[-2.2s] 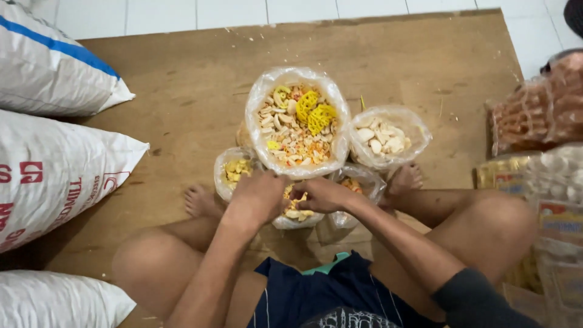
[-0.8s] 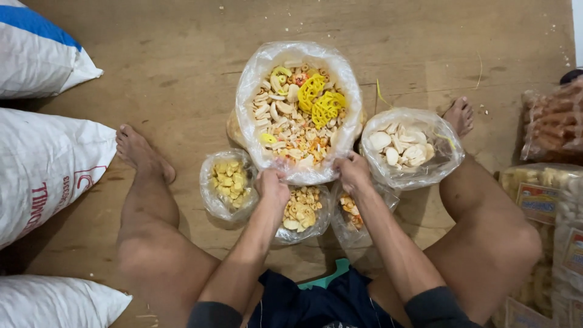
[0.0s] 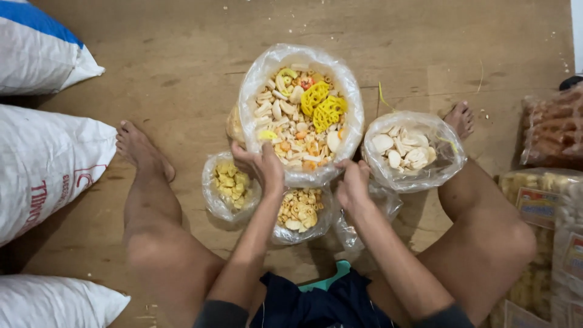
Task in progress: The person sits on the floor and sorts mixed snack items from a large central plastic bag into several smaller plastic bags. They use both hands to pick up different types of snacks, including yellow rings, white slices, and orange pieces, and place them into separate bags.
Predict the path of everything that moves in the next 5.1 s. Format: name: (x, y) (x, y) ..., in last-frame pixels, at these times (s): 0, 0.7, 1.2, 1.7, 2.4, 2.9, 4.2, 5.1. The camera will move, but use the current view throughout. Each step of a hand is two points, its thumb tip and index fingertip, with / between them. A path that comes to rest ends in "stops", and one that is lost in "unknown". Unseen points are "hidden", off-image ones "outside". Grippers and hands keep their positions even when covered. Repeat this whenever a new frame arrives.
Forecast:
large clear plastic bag of mixed snacks: (302, 114) (302, 123) (298, 126) stops
left hand: (270, 149)/(235, 141) (257, 83)/(259, 93) (245, 73)/(243, 87) (263, 167)/(264, 129) (285, 191)/(282, 168) (277, 175)/(284, 169) (286, 172)/(281, 171) (276, 163)/(278, 157)
right hand: (331, 163)/(357, 158) (344, 76)/(347, 90) (353, 67)/(360, 74) (325, 169)/(325, 146) (317, 170)/(316, 166) (311, 168)/(314, 162) (340, 178)/(339, 168) (391, 158)/(395, 153)

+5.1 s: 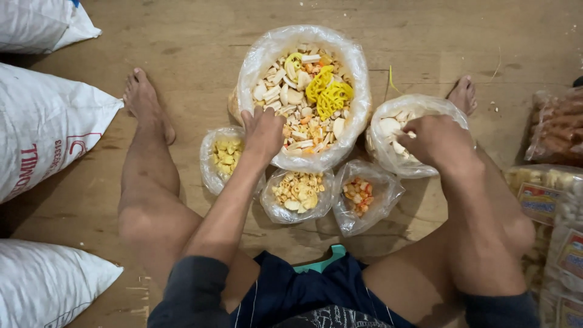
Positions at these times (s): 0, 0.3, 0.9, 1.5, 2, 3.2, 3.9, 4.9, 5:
left hand: (280, 136)/(282, 131) (282, 133)/(286, 134) (320, 138)/(319, 132) (325, 146)/(324, 134) (300, 152)/(293, 144) (309, 146)/(306, 144) (300, 149)/(302, 145) (348, 148)/(338, 141) (348, 147)/(340, 140)
right hand: (401, 137)/(405, 133) (394, 140)/(397, 129) (338, 140)/(337, 130) (345, 142)/(347, 136) (399, 142)/(400, 124) (401, 141)/(409, 140) (320, 265)/(333, 241) (362, 151)/(356, 132) (364, 148)/(359, 134)

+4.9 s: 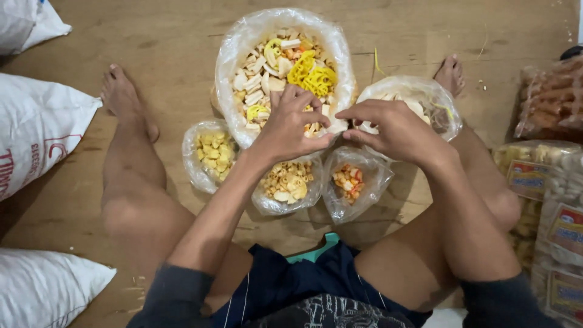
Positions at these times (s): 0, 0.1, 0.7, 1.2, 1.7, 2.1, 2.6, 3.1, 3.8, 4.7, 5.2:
white cracker slice: hidden hidden hidden hidden (329, 129) (331, 125) (330, 125) (360, 117) hidden hidden hidden
left hand: (331, 135)/(321, 129) (331, 135)/(323, 128) (278, 131)/(278, 130) (281, 132)/(278, 127) (302, 133)/(299, 124) (306, 125)/(307, 121) (308, 128)/(303, 120) (287, 118)/(291, 106) (262, 123)/(263, 121) (283, 115)/(288, 107) (241, 122)/(251, 124)
right hand: (344, 138)/(338, 119) (346, 134)/(341, 120) (388, 141)/(384, 120) (350, 143)/(346, 124) (326, 140)/(321, 119) (321, 132)/(319, 118) (318, 133)/(318, 119) (345, 129)/(346, 118) (342, 144)/(343, 131) (330, 130)/(332, 119) (391, 129)/(401, 113)

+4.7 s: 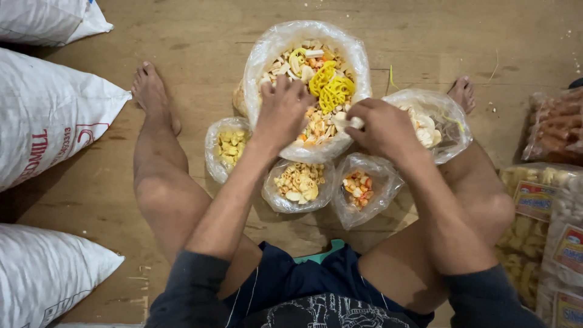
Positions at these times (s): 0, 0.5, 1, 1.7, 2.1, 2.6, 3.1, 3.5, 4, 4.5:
left hand: (303, 114)/(309, 107) (262, 120)/(270, 122) (284, 117)/(276, 115) (292, 140)/(279, 124) (282, 137)/(271, 119) (279, 126)/(282, 123) (282, 123)/(284, 126) (291, 127)/(283, 121) (297, 105)/(294, 106) (313, 102)/(311, 99)
right hand: (347, 131)/(348, 121) (404, 135)/(414, 122) (374, 128)/(373, 119) (313, 137)/(307, 125) (309, 137)/(296, 128) (316, 132)/(316, 127) (312, 131)/(307, 122) (302, 132)/(301, 130) (313, 96)/(308, 87) (329, 92)/(327, 84)

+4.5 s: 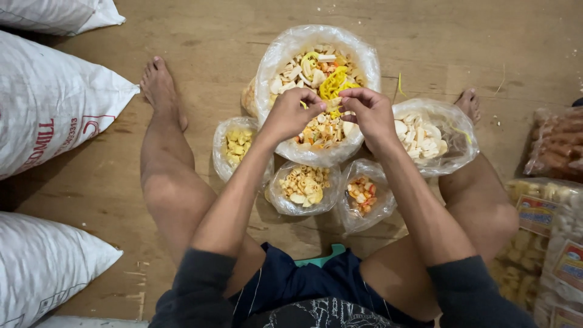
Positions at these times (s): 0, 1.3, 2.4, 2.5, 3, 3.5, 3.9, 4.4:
small pale yellow snack piece: hidden (331, 107) (322, 111) (323, 115) (311, 176) hidden hidden hidden
left hand: (326, 108)/(324, 105) (328, 104)/(325, 102) (328, 125)/(316, 116) (328, 129)/(318, 119) (314, 115)/(307, 106) (306, 121)/(301, 117) (308, 123)/(305, 119) (318, 136)/(312, 128)
right hand: (343, 99)/(341, 92) (338, 101)/(338, 96) (329, 115)/(325, 104) (329, 114)/(324, 106) (311, 180)/(307, 179) (339, 134)/(336, 130) (341, 131)/(343, 131) (321, 115)/(322, 109)

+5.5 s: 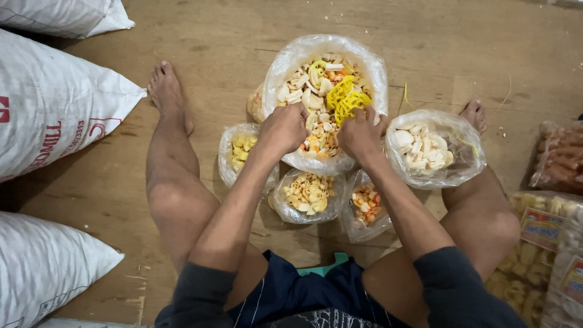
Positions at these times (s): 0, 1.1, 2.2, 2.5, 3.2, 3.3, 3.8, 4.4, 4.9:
left hand: (305, 134)/(308, 128) (315, 118)/(312, 114) (315, 118)/(316, 113) (318, 121)/(320, 113) (324, 123)/(323, 118) (324, 123)/(323, 120) (314, 124)/(312, 124) (316, 123)/(313, 121) (326, 123)/(323, 120)
right hand: (343, 136)/(346, 130) (328, 109)/(330, 107) (323, 124)/(327, 117) (327, 122)/(331, 112) (325, 126)/(331, 114) (325, 133)/(329, 114) (331, 136)/(330, 137) (338, 132)/(335, 130) (327, 131)/(329, 112)

